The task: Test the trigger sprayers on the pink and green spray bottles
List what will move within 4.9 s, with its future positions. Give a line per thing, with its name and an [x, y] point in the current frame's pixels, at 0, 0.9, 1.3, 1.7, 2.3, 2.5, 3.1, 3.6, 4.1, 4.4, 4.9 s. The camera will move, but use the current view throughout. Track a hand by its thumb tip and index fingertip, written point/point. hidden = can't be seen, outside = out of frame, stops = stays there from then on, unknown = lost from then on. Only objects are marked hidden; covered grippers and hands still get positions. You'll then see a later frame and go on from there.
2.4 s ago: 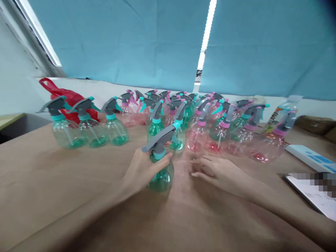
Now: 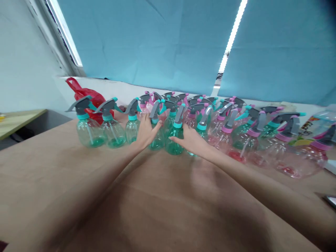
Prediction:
dark green spray bottle: [176, 133] [176, 133] [176, 133] [176, 133] [176, 133] [176, 133] [176, 137] [177, 153] [200, 184] [216, 184] [226, 176]
left hand: [162, 121]/[157, 112] [141, 130]/[125, 127] [140, 131]/[127, 128] [140, 132]/[127, 127] [141, 131]/[124, 126] [141, 130]/[120, 125] [159, 132]/[146, 125] [179, 152]/[169, 132] [214, 165]/[216, 150] [226, 166]/[228, 161] [235, 161]/[241, 156]
right hand: [171, 137]/[179, 129] [171, 138]/[179, 133] [171, 137]/[179, 132] [170, 137]/[179, 133] [170, 137]/[179, 133] [170, 137]/[179, 133] [170, 141]/[178, 135] [174, 159]/[179, 147] [202, 218]/[198, 174] [228, 203]/[220, 174] [231, 201]/[223, 172]

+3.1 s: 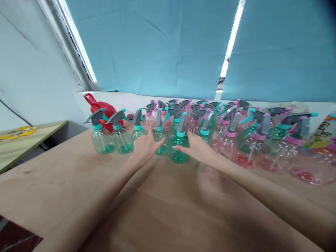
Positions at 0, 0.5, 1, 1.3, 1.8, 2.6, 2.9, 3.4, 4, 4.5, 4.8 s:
dark green spray bottle: [180, 142] [182, 158] [205, 188] [221, 189] [232, 180] [233, 181] [231, 178] stops
left hand: [165, 138]/[152, 131] [183, 156]/[173, 138] [215, 170]/[217, 155] [227, 170]/[229, 165] [236, 165]/[243, 160] [238, 167]/[244, 165] [238, 165]/[241, 160] [239, 165]/[238, 163] [241, 163]/[244, 161] [238, 165]/[245, 157] [239, 165]/[242, 159]
right hand: [174, 146]/[183, 140] [178, 164]/[183, 152] [206, 221]/[202, 178] [236, 210]/[227, 179] [240, 207]/[230, 177] [242, 207]/[231, 178] [242, 206]/[231, 178] unknown

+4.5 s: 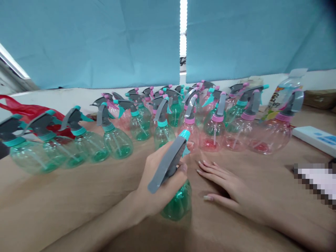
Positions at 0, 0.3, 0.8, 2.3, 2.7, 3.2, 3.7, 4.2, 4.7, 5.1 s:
left hand: [184, 166]/[193, 153] [184, 166]/[190, 157] [183, 167]/[182, 165] [185, 164]/[192, 146] [185, 165]/[193, 144] [184, 165]/[189, 149] [186, 162]/[190, 148] [184, 162]/[188, 157] [181, 161]/[186, 151] [181, 160]/[185, 148]

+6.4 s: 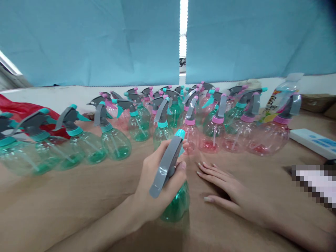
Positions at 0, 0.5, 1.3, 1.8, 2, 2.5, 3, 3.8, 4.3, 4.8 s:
dark green spray bottle: [174, 185] [173, 185] [173, 185] [173, 185] [173, 185] [172, 186] [172, 188] [159, 191] [125, 183] [135, 149]
left hand: [183, 162]/[186, 151] [183, 161]/[187, 155] [182, 164]/[184, 155] [182, 163]/[184, 150] [182, 164]/[184, 151] [179, 166]/[186, 155] [180, 166]/[184, 164] [167, 165]/[167, 146] [121, 179]/[115, 149] [115, 186]/[118, 174]

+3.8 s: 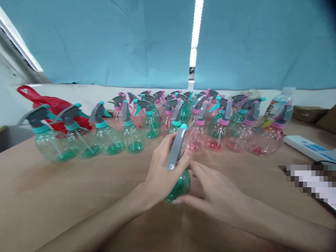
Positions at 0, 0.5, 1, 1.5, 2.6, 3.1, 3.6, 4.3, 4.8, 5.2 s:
dark green spray bottle: [178, 172] [148, 166] [151, 142] [153, 135] [153, 131] stops
light green spray bottle: [175, 127] [175, 127] [175, 127] [175, 127] [176, 132] [176, 140] [181, 188] [189, 182] [194, 171] [196, 169]
left hand: [187, 151]/[186, 137] [150, 160]/[142, 137] [138, 169]/[140, 160] [139, 172]/[143, 166] [142, 167]/[143, 164] [161, 167]/[161, 162] [201, 164]/[186, 137] [192, 160]/[199, 142] [197, 153]/[201, 149] [197, 153]/[202, 151]
right hand: [177, 199]/[176, 167] [148, 175]/[153, 161] [143, 149]/[157, 138] [146, 141]/[159, 131] [169, 135]/[181, 121] [167, 144]/[178, 137] [173, 212]/[180, 175] [208, 201]/[200, 167] [212, 191]/[203, 166] [213, 192]/[204, 165]

